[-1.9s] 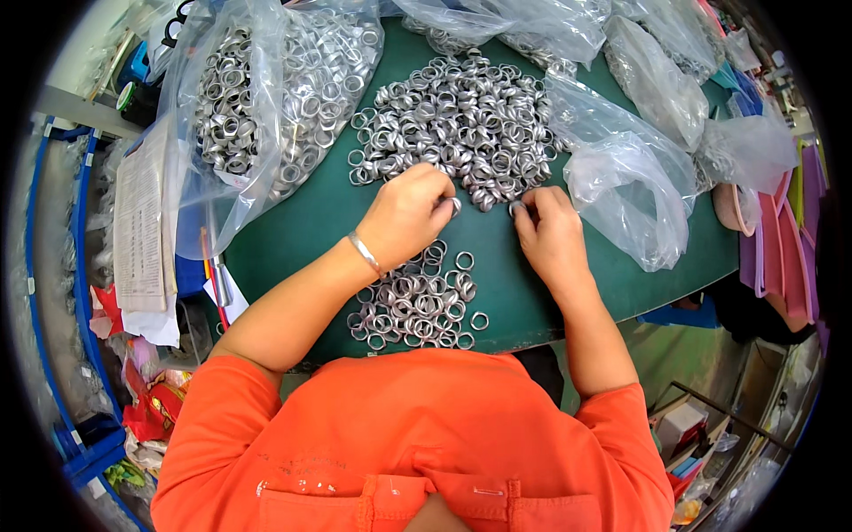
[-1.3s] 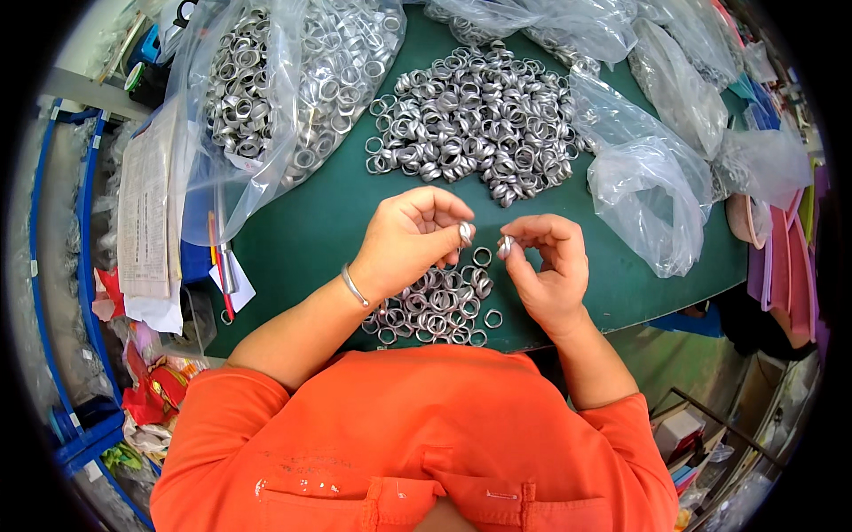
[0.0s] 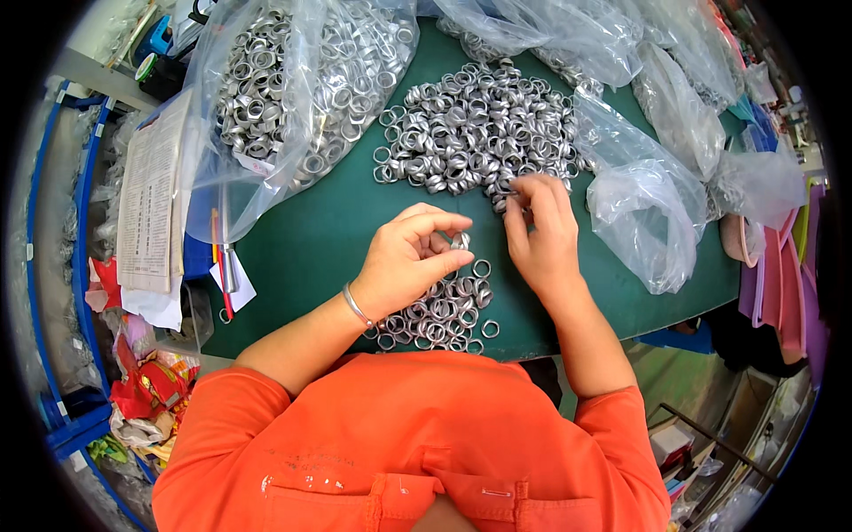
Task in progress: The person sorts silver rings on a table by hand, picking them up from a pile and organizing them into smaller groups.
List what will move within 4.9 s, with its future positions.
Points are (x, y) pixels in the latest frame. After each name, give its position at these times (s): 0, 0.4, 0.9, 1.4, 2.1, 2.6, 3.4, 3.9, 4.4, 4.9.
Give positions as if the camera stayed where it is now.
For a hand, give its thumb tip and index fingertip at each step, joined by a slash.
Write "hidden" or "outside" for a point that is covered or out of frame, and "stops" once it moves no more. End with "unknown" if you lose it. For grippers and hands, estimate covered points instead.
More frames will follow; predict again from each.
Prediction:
stack of silver rings: (461, 242) (457, 240) (463, 257) (459, 258) (475, 267) (463, 250) (465, 252) (468, 257) (458, 245) (456, 256)
left hand: (463, 258)/(466, 231) (457, 253)/(449, 237) (458, 263)/(459, 251) (454, 267)/(454, 252) (468, 285)/(471, 270) (460, 269)/(468, 259) (459, 272)/(464, 266) (465, 277)/(469, 267) (457, 264)/(463, 252) (455, 274)/(459, 264)
right hand: (512, 202)/(517, 186) (517, 196)/(516, 184) (483, 249)/(501, 223) (491, 271)/(485, 274) (481, 264)/(491, 259) (524, 210)/(534, 192) (513, 235)/(507, 223) (488, 258)/(486, 247) (479, 266)/(484, 246) (473, 271)/(488, 240)

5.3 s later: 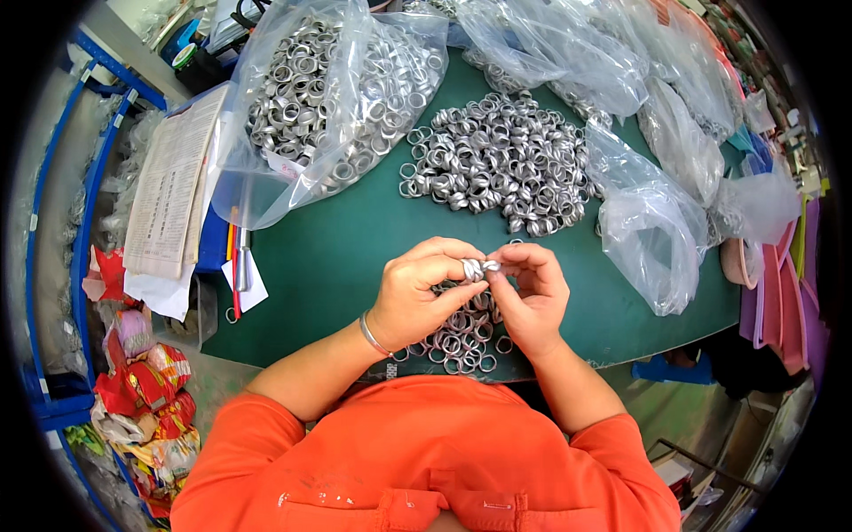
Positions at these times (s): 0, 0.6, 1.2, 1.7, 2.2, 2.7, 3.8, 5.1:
stack of silver rings: (474, 270) (475, 276) (474, 275) (477, 279) (481, 283) (482, 286) (392, 215) (418, 239)
left hand: (478, 286)/(473, 278) (470, 294)/(473, 281) (469, 294)/(469, 282) (471, 290)/(472, 278) (476, 297)/(473, 280) (478, 302)/(476, 286) (405, 225)/(405, 220) (433, 256)/(433, 243)
right hand: (489, 274)/(499, 257) (489, 274)/(497, 259) (486, 278)/(488, 263) (486, 276)/(484, 263) (489, 280)/(487, 268) (491, 283)/(490, 271) (455, 170)/(434, 155) (450, 258)/(463, 215)

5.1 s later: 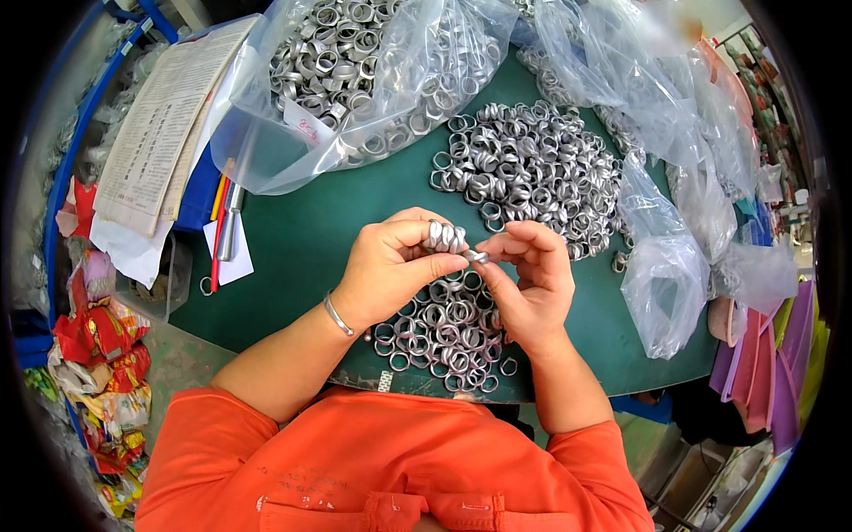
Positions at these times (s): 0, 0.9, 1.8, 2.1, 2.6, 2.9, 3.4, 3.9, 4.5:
stack of silver rings: (446, 238) (446, 264) (439, 236) (389, 205) (354, 198) (345, 190) stops
silver ring: hidden (514, 213) (480, 278) hidden hidden hidden hidden hidden hidden
silver ring: hidden hidden hidden (489, 211) (490, 253) (489, 257) (492, 274) (496, 260) (500, 245)
left hand: (459, 260)/(462, 246) (449, 294)/(449, 277) (452, 261)/(450, 245) (393, 221)/(389, 207) (354, 213)/(346, 199) (350, 210)/(336, 190) (344, 207)/(334, 182) (396, 217)/(394, 200) (453, 209)/(452, 192)
right hand: (477, 267)/(504, 224) (517, 224)/(524, 216) (493, 275)/(484, 265) (500, 227)/(499, 219) (476, 266)/(490, 245) (484, 268)/(486, 244) (490, 271)/(485, 254) (487, 248)/(496, 241) (495, 252)/(515, 227)

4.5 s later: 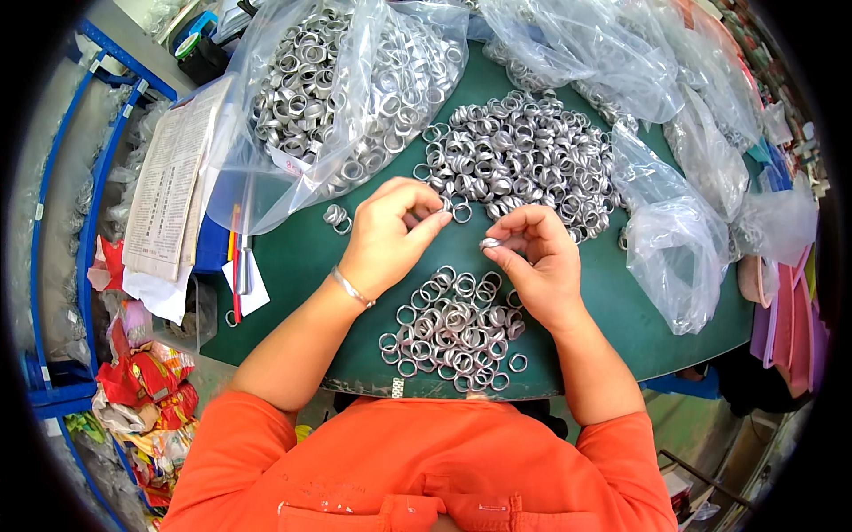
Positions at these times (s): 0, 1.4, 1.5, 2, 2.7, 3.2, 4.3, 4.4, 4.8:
silver ring: hidden hidden hidden hidden (463, 237) (462, 268) hidden hidden hidden
silver ring: hidden hidden hidden hidden hidden hidden (435, 204) (434, 208) (459, 215)
left hand: (441, 217)/(436, 201) (429, 289)/(442, 284) (435, 257)/(446, 244) (456, 231)/(454, 222) (460, 237)/(460, 225) (449, 266)/(463, 259) (433, 204)/(437, 190) (428, 204)/(433, 193) (459, 216)/(464, 201)
right hand: (486, 251)/(500, 223) (480, 271)/(469, 260) (473, 239)/(477, 230) (471, 231)/(481, 228) (482, 257)/(484, 243) (501, 271)/(491, 267) (513, 222)/(504, 209) (508, 231)/(496, 216) (506, 233)/(498, 213)

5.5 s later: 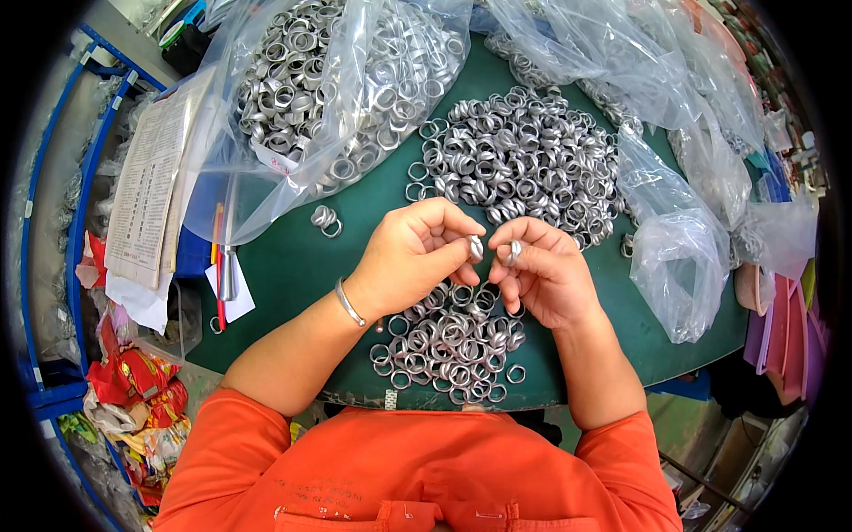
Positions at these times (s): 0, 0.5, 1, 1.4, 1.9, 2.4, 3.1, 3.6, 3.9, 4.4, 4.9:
silver ring: hidden hidden hidden hidden hidden hidden hidden (449, 204) (458, 207) (481, 249) (485, 254)
silver ring: hidden hidden hidden hidden hidden hidden hidden (531, 266) (523, 262) (516, 258) (500, 283)
left hand: (470, 244)/(477, 232) (439, 283)/(468, 285) (424, 215)/(426, 189) (411, 207)/(413, 195) (474, 250)/(485, 241) (472, 251)/(484, 246) (467, 304)/(480, 300) (446, 218)/(443, 189) (460, 216)/(456, 200) (483, 245)/(487, 230) (476, 246)/(483, 236)
right hand: (506, 245)/(495, 240) (518, 295)/(511, 291) (528, 256)/(532, 240) (527, 239)/(522, 231) (508, 249)/(500, 235) (502, 257)/(494, 247) (546, 288)/(538, 280) (532, 271)/(546, 269) (530, 261)/(525, 251) (519, 251)/(521, 234) (516, 275)/(508, 268)

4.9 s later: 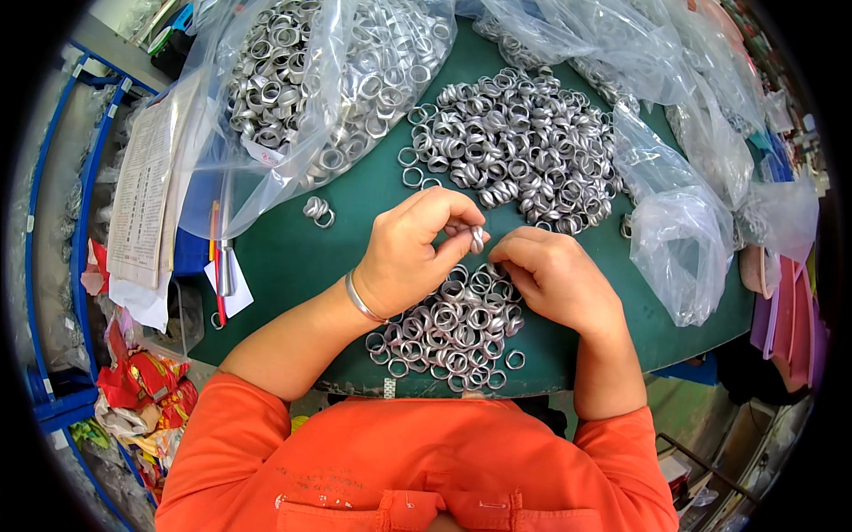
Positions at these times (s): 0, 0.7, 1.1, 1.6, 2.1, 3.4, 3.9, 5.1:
silver ring: (477, 238) (472, 229) (471, 234) (472, 239) (456, 237) (305, 231) stops
silver ring: hidden hidden (527, 254) (511, 248) (509, 247) (477, 223) (494, 223) (479, 265)
silver ring: hidden hidden hidden hidden hidden hidden (433, 200) (404, 171)
left hand: (469, 230)/(474, 220) (462, 224)/(468, 215) (464, 229)/(468, 220) (470, 237)/(470, 226) (450, 233)/(446, 218) (462, 234)/(465, 221) (431, 210)/(426, 191) (394, 186)/(399, 173)
right hand: (512, 259)/(503, 252) (535, 255)/(547, 249) (529, 256)/(537, 245) (509, 244)/(507, 232) (508, 240)/(521, 222) (470, 235)/(471, 219) (489, 230)/(492, 211) (486, 258)/(473, 249)

